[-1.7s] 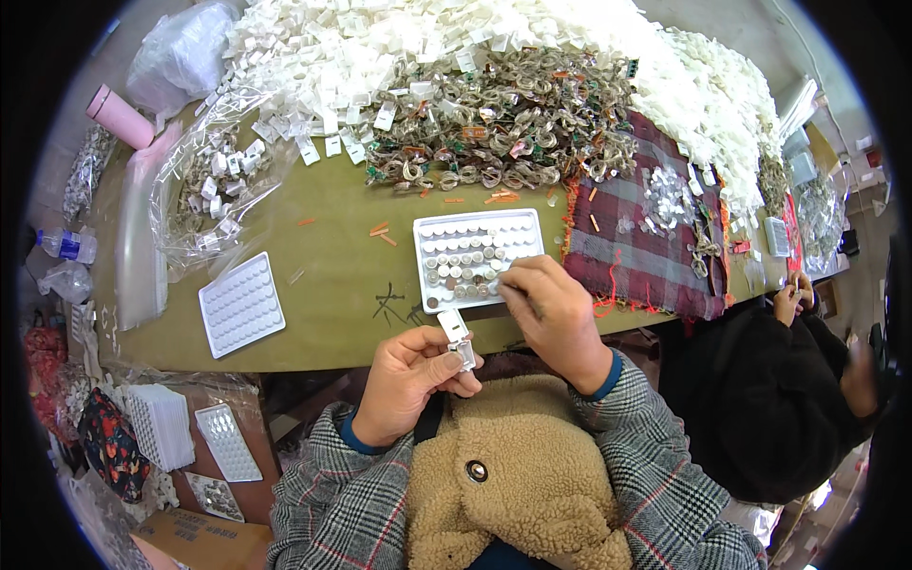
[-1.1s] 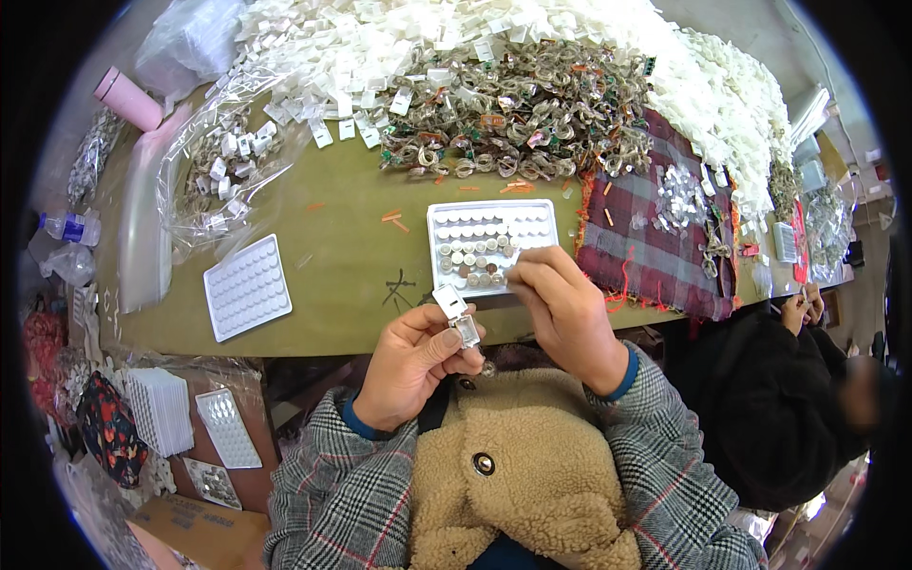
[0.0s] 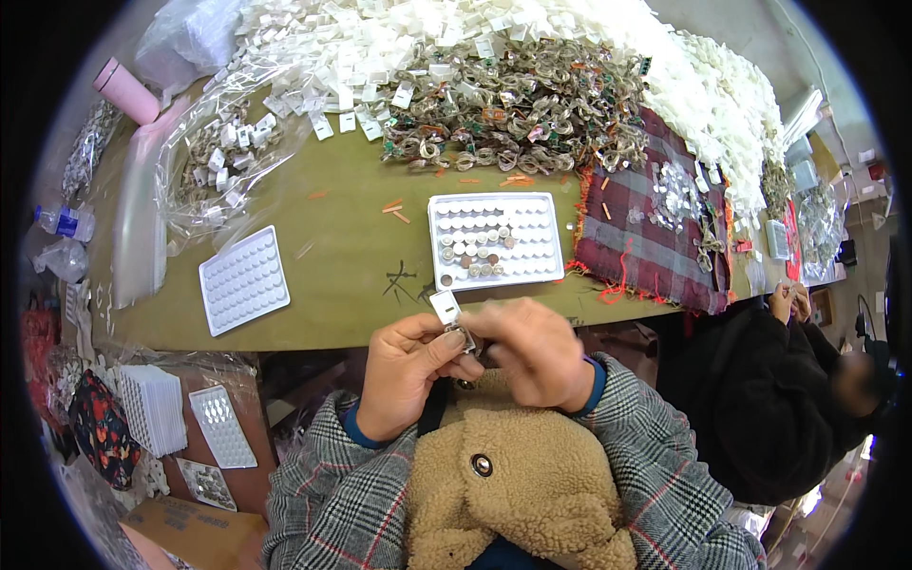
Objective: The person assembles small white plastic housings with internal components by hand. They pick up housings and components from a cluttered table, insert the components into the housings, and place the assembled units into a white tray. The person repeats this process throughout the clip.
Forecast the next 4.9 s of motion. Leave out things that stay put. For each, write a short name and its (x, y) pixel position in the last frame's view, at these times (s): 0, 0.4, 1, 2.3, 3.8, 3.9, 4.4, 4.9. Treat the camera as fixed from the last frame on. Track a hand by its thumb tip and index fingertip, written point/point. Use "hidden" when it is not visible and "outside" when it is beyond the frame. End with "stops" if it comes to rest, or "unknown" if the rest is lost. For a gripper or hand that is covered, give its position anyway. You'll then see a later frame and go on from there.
white plastic housing with wire: (450, 315) (446, 320) (447, 310) (447, 304) (523, 350) (520, 351) (512, 337) (513, 353)
left hand: (452, 332)/(466, 321) (453, 333)/(466, 314) (450, 327)/(465, 307) (449, 331)/(464, 316) (513, 340)/(519, 335) (511, 339)/(516, 336) (493, 332)/(515, 318) (489, 342)/(512, 330)
right hand: (493, 340)/(485, 302) (534, 255)/(523, 231) (527, 256)/(515, 229) (471, 366)/(463, 326) (633, 224)/(635, 218) (630, 220)/(631, 216) (613, 267)/(606, 254) (529, 379)/(527, 324)

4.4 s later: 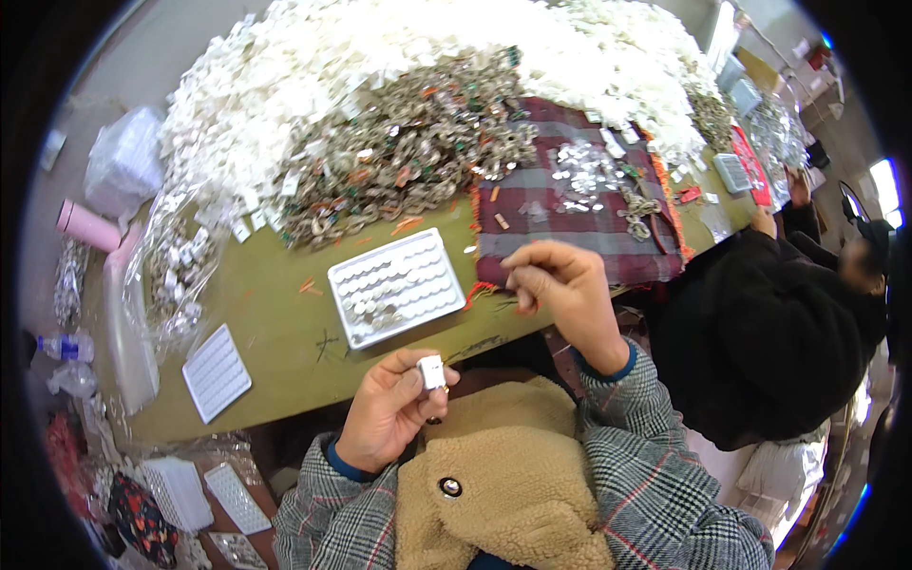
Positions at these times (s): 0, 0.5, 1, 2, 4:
white plastic housing with wire: (432, 372) (420, 389) (425, 381) (255, 235) (373, 375)
left hand: (410, 372)/(431, 354) (400, 384)/(420, 368) (410, 381)/(425, 367) (271, 223)/(265, 230) (386, 371)/(391, 345)
right hand: (517, 275)/(505, 265) (449, 409)/(407, 364) (446, 381)/(434, 361) (474, 309)/(469, 299) (406, 348)/(403, 349)

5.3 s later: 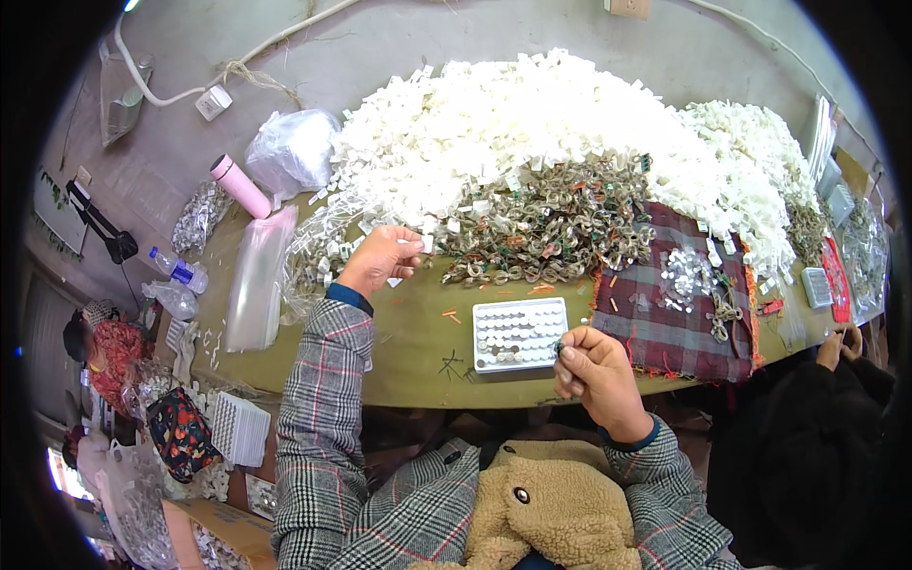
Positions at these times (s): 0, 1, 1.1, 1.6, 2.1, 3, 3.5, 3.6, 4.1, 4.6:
white plastic housing with wire: hidden (442, 400) (446, 404) (460, 421) (445, 407) hidden hidden hidden hidden hidden
white hinged plastic housing: (425, 244) (503, 411) (495, 435) (482, 413) (461, 392) (446, 404) (444, 407) (445, 405) (450, 409) (450, 414)
coiled wire with green circuit board: (561, 356) (552, 385) (542, 403) (516, 391) (475, 403) (442, 375) (444, 377) (447, 379) (445, 378) (443, 386)
left hand: (423, 244)/(421, 245) (462, 397)/(480, 393) (463, 411)/(489, 411) (479, 428)/(493, 411) (458, 406)/(466, 390) (462, 414)/(455, 396) (462, 420)/(454, 400) (460, 419)/(454, 398) (467, 419)/(458, 402) (466, 426)/(459, 409)
right hand: (563, 348)/(560, 350) (557, 355)/(544, 360) (544, 373)/(529, 379) (510, 384)/(508, 381) (482, 404)/(484, 401) (492, 416)/(491, 405) stops

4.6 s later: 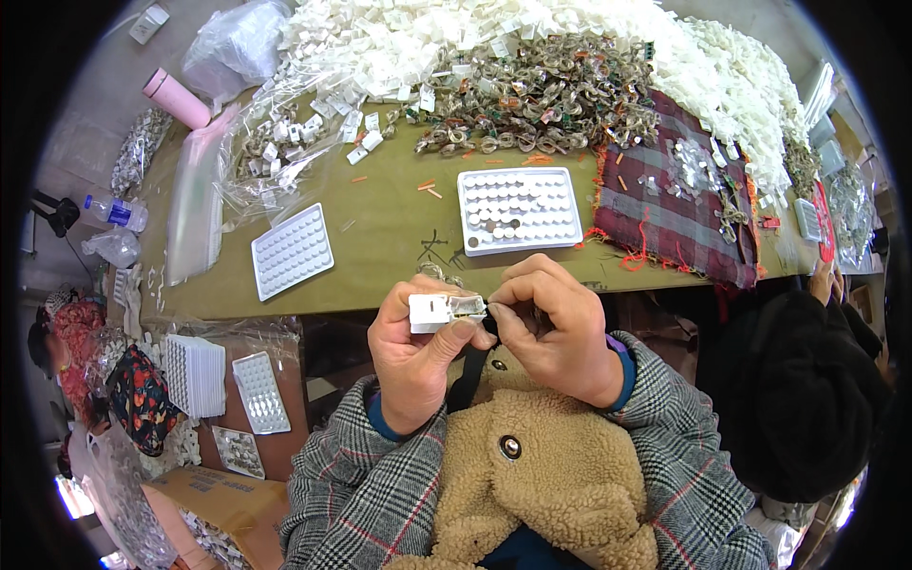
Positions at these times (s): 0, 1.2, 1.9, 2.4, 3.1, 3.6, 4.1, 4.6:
white plastic housing with wire: hidden (444, 280) (437, 281) (436, 288) (433, 286) (444, 311) (432, 303) (420, 281)
white hinged plastic housing: (445, 309) (475, 271) (468, 269) (468, 273) (462, 267) (474, 277) (457, 268) (446, 262)
coiled wire with green circuit board: (432, 272) hidden (494, 297) (493, 302) (495, 289) stops
left hand: (469, 324)/(457, 302) (457, 285)/(467, 275) (451, 282)/(462, 270) (452, 287)/(464, 277) (450, 283)/(462, 273) (462, 301)/(476, 290) (459, 293)/(467, 286) (445, 272)/(457, 264)
right hand: (494, 313)/(504, 300) (548, 215)/(548, 197) (554, 215)/(545, 198) (548, 221)/(537, 204) (554, 233)/(548, 223) (497, 317)/(483, 291) (492, 314)/(466, 281) (542, 201)/(533, 180)

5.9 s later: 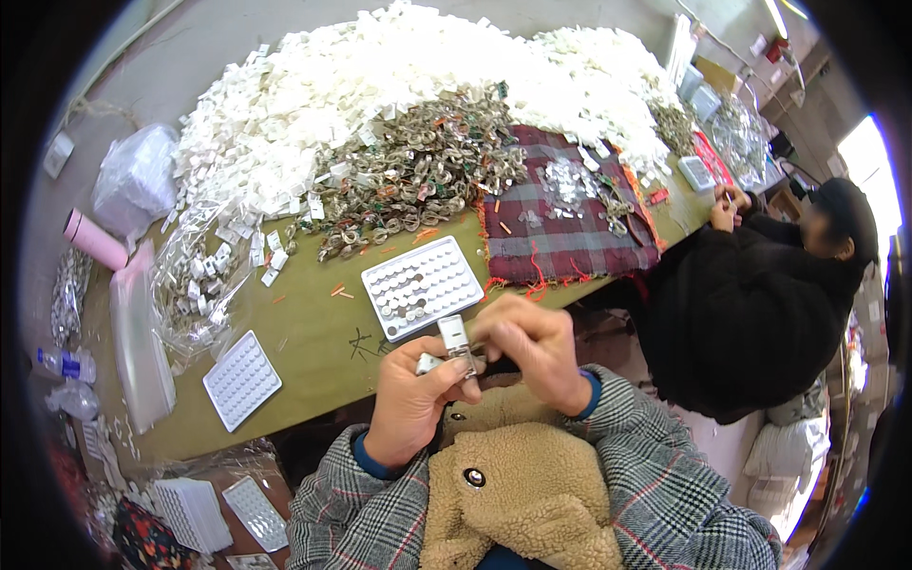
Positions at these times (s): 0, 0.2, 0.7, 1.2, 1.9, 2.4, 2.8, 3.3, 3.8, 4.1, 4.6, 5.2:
white plastic housing with wire: (428, 365) (446, 352) (453, 348) (478, 344) (522, 311) (523, 314) (517, 314) (478, 328) (432, 370) (375, 367) (316, 338) hidden
white hinged plastic housing: (456, 339) (479, 327) (489, 351) (508, 345) (544, 322) (546, 320) (542, 313) (510, 318) (470, 359) (412, 350) (373, 349) (334, 348)
coiled wire with green circuit board: hidden hidden hidden hidden hidden hidden hidden hidden hidden hidden (301, 224) (293, 206)
left hand: (458, 359)/(462, 351) (477, 351)/(481, 352) (473, 347)/(489, 347) (487, 331)/(507, 338) (534, 311)/(540, 311) (538, 312)/(541, 311) (531, 308)/(535, 300) (487, 318)/(496, 307) (449, 353)/(458, 347) (393, 351)/(407, 339) (319, 324)/(333, 314) (323, 327)/(333, 320)
right hand: (486, 337)/(469, 336) (477, 330)/(473, 324) (492, 361)/(494, 339) (512, 363)/(518, 340) (541, 237)/(531, 222) (532, 237)/(533, 229) (521, 238)/(521, 233) (535, 312)/(515, 289) (486, 353)/(462, 335) (432, 339)/(426, 338) (322, 231)/(321, 228) (303, 202)/(291, 193)

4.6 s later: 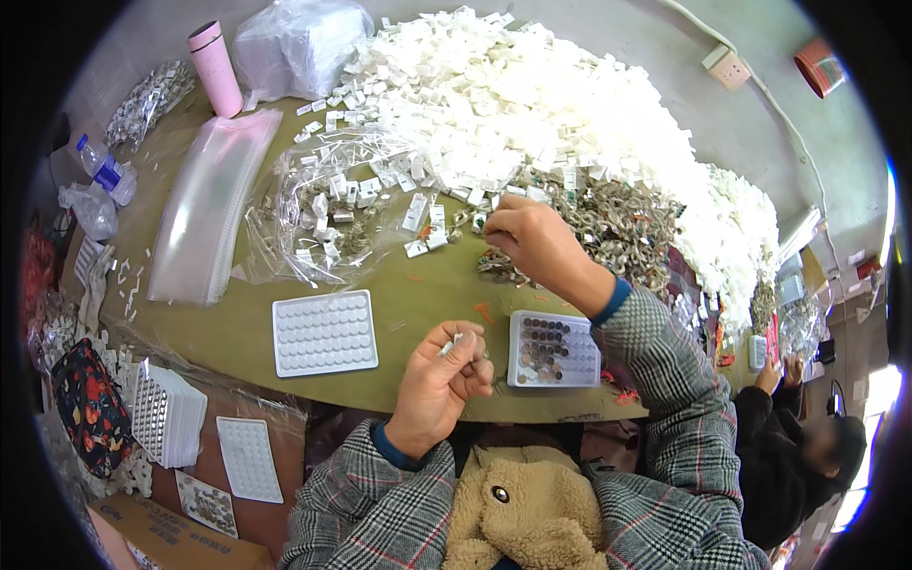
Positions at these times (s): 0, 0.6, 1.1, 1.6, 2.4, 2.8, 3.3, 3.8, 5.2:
white plastic housing with wire: (449, 346) hidden hidden hidden hidden hidden hidden (508, 412) (511, 434)
white hinged plastic housing: (507, 390) (463, 365) hidden hidden hidden hidden hidden (528, 399) hidden
white hinged plastic housing: hidden hidden hidden hidden hidden (421, 214) (512, 337) (578, 393) (530, 418)
coiled wire with green circuit board: (479, 221) (487, 201) (509, 396) (550, 410) (603, 402) (591, 403) (596, 401) (592, 423) (550, 426)
left hand: (463, 336)/(478, 333) (464, 341)/(475, 339) (512, 406)/(500, 384) (549, 424)/(547, 419) (422, 248)/(415, 240) (422, 233)/(413, 219) (517, 337)/(529, 318) (547, 407)/(546, 381) (547, 437)/(544, 413)
right hand: (496, 242)/(495, 238) (500, 205)/(493, 188) (539, 404)/(519, 386) (558, 414)/(553, 402) (605, 389)/(606, 383) (595, 395)/(597, 389) (607, 377)/(600, 374) (597, 414)/(598, 405) (548, 444)/(562, 422)

